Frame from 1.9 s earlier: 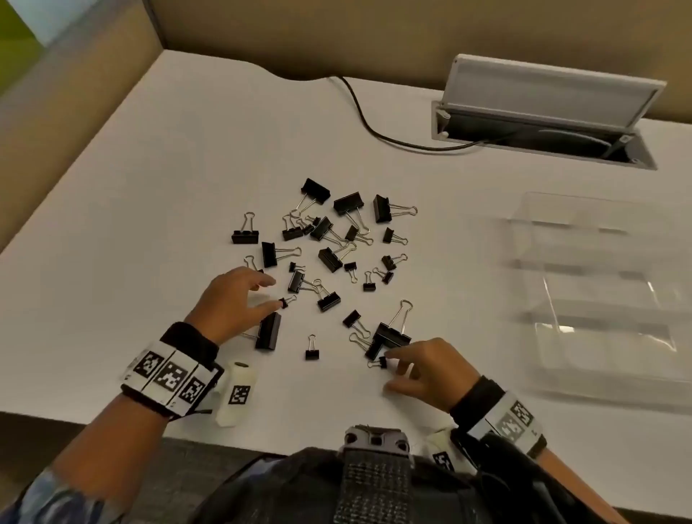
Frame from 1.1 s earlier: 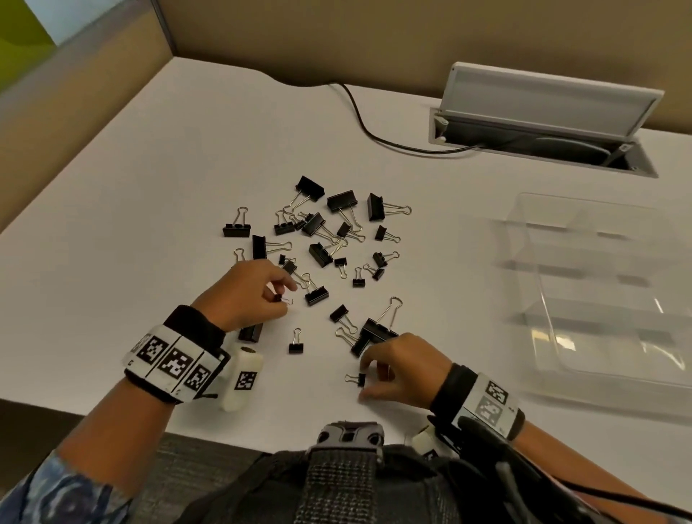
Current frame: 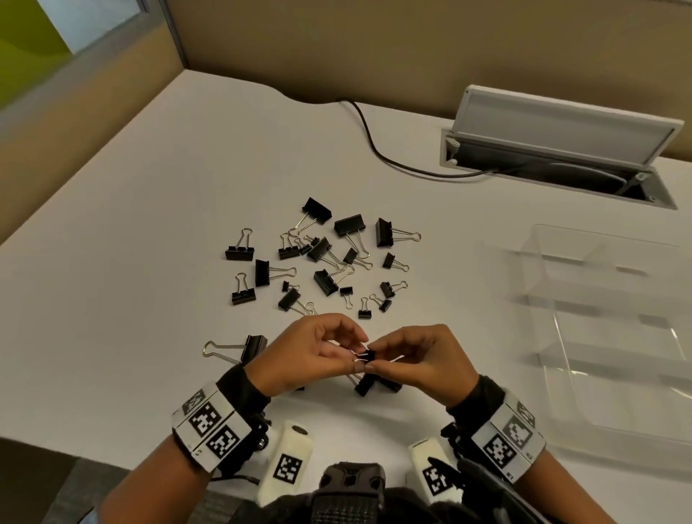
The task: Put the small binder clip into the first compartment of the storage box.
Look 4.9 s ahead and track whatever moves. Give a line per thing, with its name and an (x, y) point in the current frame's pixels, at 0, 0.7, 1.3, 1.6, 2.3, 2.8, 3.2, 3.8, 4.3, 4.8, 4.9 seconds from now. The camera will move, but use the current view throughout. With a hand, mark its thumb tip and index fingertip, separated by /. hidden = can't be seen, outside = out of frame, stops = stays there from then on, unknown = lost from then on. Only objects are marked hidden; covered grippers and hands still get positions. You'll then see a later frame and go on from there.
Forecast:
tiny black binder clip: (369, 355) hidden hidden hidden hidden (590, 414) stops
tiny black binder clip: (359, 352) hidden hidden hidden hidden (606, 390) hidden hidden hidden hidden hidden
tiny black binder clip: (287, 286) (287, 286) (278, 280) (274, 277) (282, 290) (355, 307) (481, 332) hidden hidden hidden hidden
tiny black binder clip: (315, 241) (315, 241) (315, 241) (318, 238) (326, 230) (362, 310) (486, 332) hidden hidden hidden hidden
small black binder clip: (364, 312) (364, 312) (364, 312) (364, 312) (364, 312) (364, 312) (364, 312) (364, 312) (364, 313) (382, 317) (376, 309)

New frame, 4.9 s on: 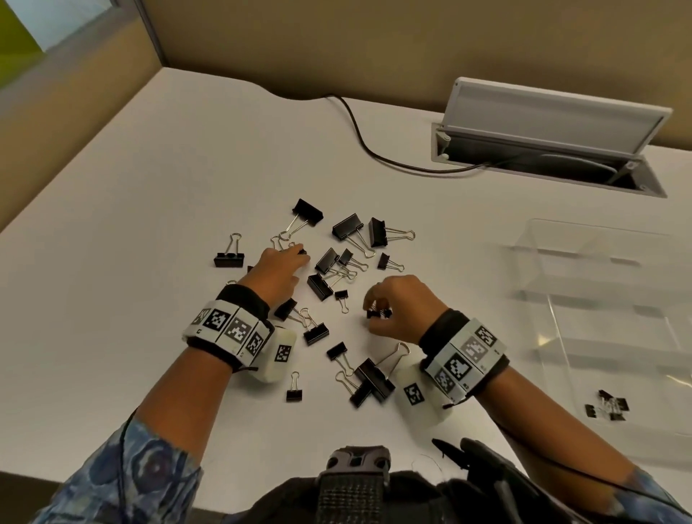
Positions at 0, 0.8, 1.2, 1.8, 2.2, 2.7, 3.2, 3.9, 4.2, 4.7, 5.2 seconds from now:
small black binder clip: (373, 313) (378, 312) (403, 320) (445, 335) (430, 327) (409, 334) (411, 341) (428, 331) (580, 287) (568, 321) (568, 321)
small black binder clip: (386, 313) (383, 311) (409, 320) (451, 335) (438, 329) (416, 335) (418, 342) (441, 320) (599, 275) hidden hidden
small black binder clip: (342, 295) (342, 295) (342, 295) (329, 313) (345, 303) (394, 343) (410, 345) (430, 338) (589, 287) hidden hidden
small black binder clip: (302, 253) (295, 269) hidden hidden hidden (373, 337) (388, 338) (435, 328) (590, 282) hidden hidden
medium black binder clip: (384, 261) (384, 261) (384, 261) (384, 261) (384, 261) (384, 261) (384, 261) (384, 261) (384, 261) (384, 261) (401, 284)
left hand: (293, 274)/(308, 256) (285, 264)/(303, 256) (306, 273)/(313, 283) (332, 310)/(316, 289) (341, 299)/(326, 296) (397, 338)/(395, 348) (398, 342)/(416, 337) (408, 341)/(417, 295) (375, 336)/(386, 299) (318, 334)/(327, 310) (328, 356)/(355, 335)
right hand: (365, 318)/(362, 307) (370, 312)/(364, 308) (401, 293)/(396, 292) (432, 340)/(430, 332) (418, 336)/(415, 321) (395, 346)/(390, 322) (394, 355)/(388, 329) (426, 330)/(427, 313) (579, 283)/(582, 267) (601, 277)/(603, 265) (372, 300)/(359, 270)

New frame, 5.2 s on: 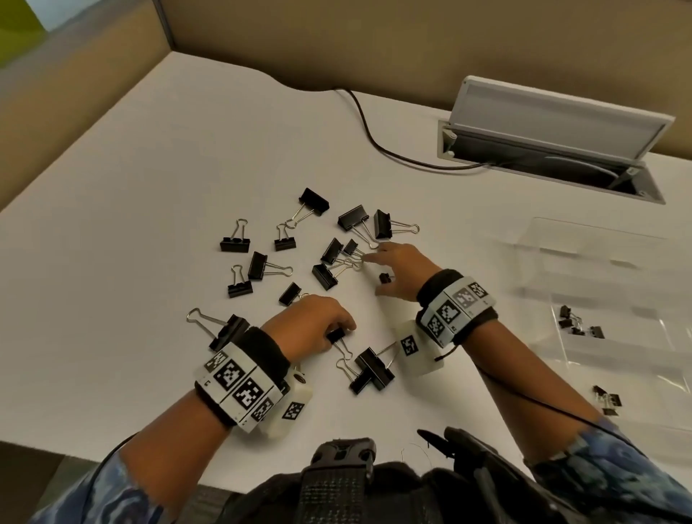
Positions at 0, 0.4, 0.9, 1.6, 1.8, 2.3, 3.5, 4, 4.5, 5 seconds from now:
medium black binder clip: (385, 279) (411, 302) (425, 317) (410, 324) (409, 324) (389, 280) (433, 308) (494, 271) (608, 225) (608, 225)
medium black binder clip: (405, 276) (417, 294) (429, 313) (416, 319) (415, 319) (397, 279) (424, 313) (487, 279) (614, 258) hidden
medium black binder clip: (335, 335) (339, 328) (287, 311) (288, 357) (304, 342) (349, 302) (415, 309) (479, 279) hidden hidden
medium black binder clip: (297, 377) (297, 377) (297, 377) (298, 366) (299, 332) (347, 310) (411, 318) (480, 286) hidden hidden
left hand: (331, 343)/(357, 323) (348, 331)/(357, 310) (294, 312)/(300, 309) (305, 370)/(306, 353) (304, 331)/(301, 334) (349, 294)/(363, 298) (409, 307)/(421, 298) (420, 292)/(432, 280) (417, 294)/(419, 286) (417, 294)/(419, 284)
right hand: (375, 290)/(363, 260) (403, 315)/(399, 294) (419, 323)/(417, 319) (401, 335)/(398, 321) (401, 338)/(400, 323) (377, 290)/(377, 276) (428, 307)/(423, 291) (500, 281)/(498, 268) (612, 246)/(609, 244) (617, 250)/(614, 228)

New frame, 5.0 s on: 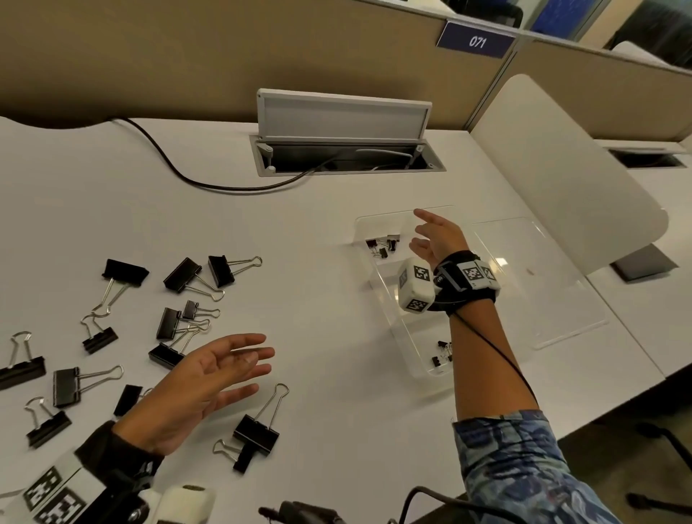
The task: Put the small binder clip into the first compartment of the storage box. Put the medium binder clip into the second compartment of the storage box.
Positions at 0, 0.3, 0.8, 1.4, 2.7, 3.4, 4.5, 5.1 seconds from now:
medium black binder clip: (171, 415) (171, 415) (171, 415) (171, 415) (171, 415) (171, 415) (171, 415) (184, 420)
extra-large black binder clip: (256, 434) (256, 434) (256, 434) (256, 434) (256, 434) (256, 434) (272, 376) (288, 363)
left hand: (252, 371)/(267, 335) (245, 370)/(260, 334) (239, 369)/(255, 335) (234, 361)/(248, 332) (239, 363)/(252, 333) (234, 359)/(238, 332) (83, 479)/(71, 430) (133, 418)/(148, 365)
right hand: (419, 231)/(413, 214) (432, 237)/(431, 219) (400, 235)/(390, 232) (378, 267)/(389, 262) (412, 281)/(415, 273) (428, 269)/(421, 261) (258, 382)/(244, 369) (185, 417)/(184, 403)

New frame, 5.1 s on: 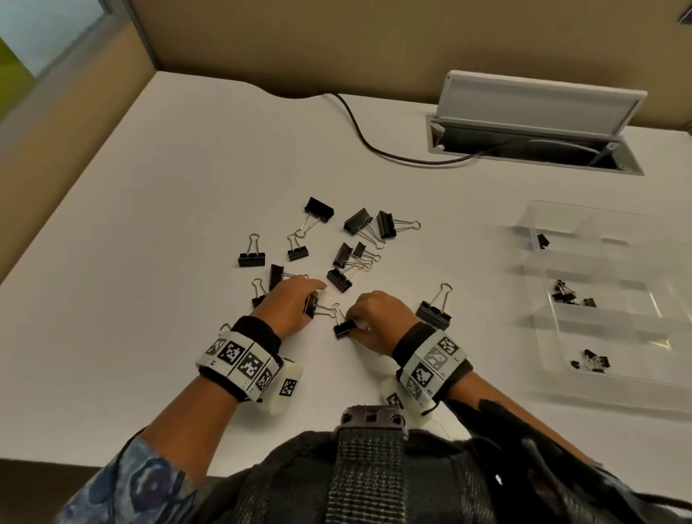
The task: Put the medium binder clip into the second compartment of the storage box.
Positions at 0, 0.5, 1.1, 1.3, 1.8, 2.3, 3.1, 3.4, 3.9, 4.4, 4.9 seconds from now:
medium black binder clip: (310, 306) (335, 284) (327, 282) (328, 282) (348, 285) (358, 287) (396, 296) (394, 296) (413, 299) (424, 298) (444, 301)
medium black binder clip: (345, 328) (340, 287) (339, 283) (339, 283) (354, 285) (364, 285) (402, 295) (398, 296) (418, 299) (429, 299) (448, 302)
medium black binder clip: (398, 354) (398, 354) (398, 354) (387, 346) (377, 279) (372, 277) (410, 291) (435, 310) (515, 258) (549, 238) (549, 238)
left hand: (310, 315)/(324, 281) (346, 304)/(345, 267) (338, 294)/(330, 264) (340, 295)/(331, 265) (358, 301)/(352, 268) (369, 305)/(363, 271) (403, 314)/(404, 279) (403, 314)/(402, 280) (416, 324)/(424, 289) (427, 323)/(432, 289) (441, 329)/(451, 292)
right hand: (347, 326)/(345, 317) (336, 297)/(342, 288) (392, 314)/(384, 299) (388, 353)/(378, 337) (376, 282)/(377, 276) (379, 288)/(373, 274) (414, 303)/(413, 293) (442, 320)/(440, 311) (530, 265)/(528, 257) (591, 245)/(591, 236) (465, 305)/(458, 294)

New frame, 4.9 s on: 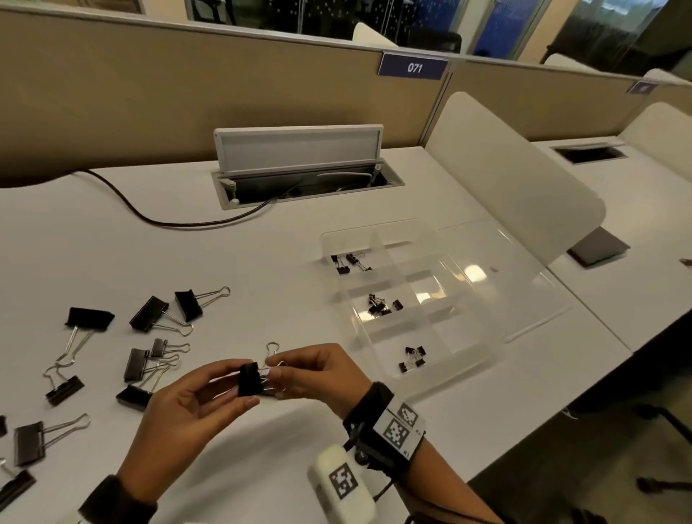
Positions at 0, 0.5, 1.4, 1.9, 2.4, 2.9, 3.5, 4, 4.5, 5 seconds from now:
medium black binder clip: (250, 379) (383, 270) (431, 296) stops
medium black binder clip: (254, 379) (385, 269) (433, 295) stops
medium black binder clip: (14, 488) (14, 488) (14, 488) (14, 488) (14, 488) (14, 488) (41, 452) (157, 397) (209, 375) (255, 365)
medium black binder clip: (159, 348) (159, 348) (159, 348) (192, 356) (224, 365) (228, 370) (203, 364) (179, 378) (226, 370) (268, 365)
large black binder clip: (136, 365) (136, 365) (136, 365) (133, 368) (174, 373) (195, 381) (195, 375) hidden hidden hidden
large black binder clip: (134, 398) (134, 398) (134, 398) (134, 398) (145, 417) (166, 408) (166, 408) hidden hidden hidden
large black binder clip: (29, 443) (29, 443) (29, 443) (23, 449) (77, 437) (109, 434) stops
left hand: (252, 415)/(251, 369) (251, 422)/(242, 355) (177, 425)/(175, 392) (52, 454)/(18, 418) (86, 454)/(65, 406) outside (43, 461)/(24, 440) (173, 409)/(162, 388) (216, 390)/(215, 360) (255, 377)/(254, 346)
right hand: (272, 375)/(266, 363) (394, 277)/(397, 266) (299, 297)/(300, 289) (180, 361)/(140, 356) (211, 378)/(212, 361) (223, 378)/(214, 358) (230, 343)/(222, 341) (179, 387)/(173, 366) (224, 379)/(214, 363) (274, 369)/(258, 350)

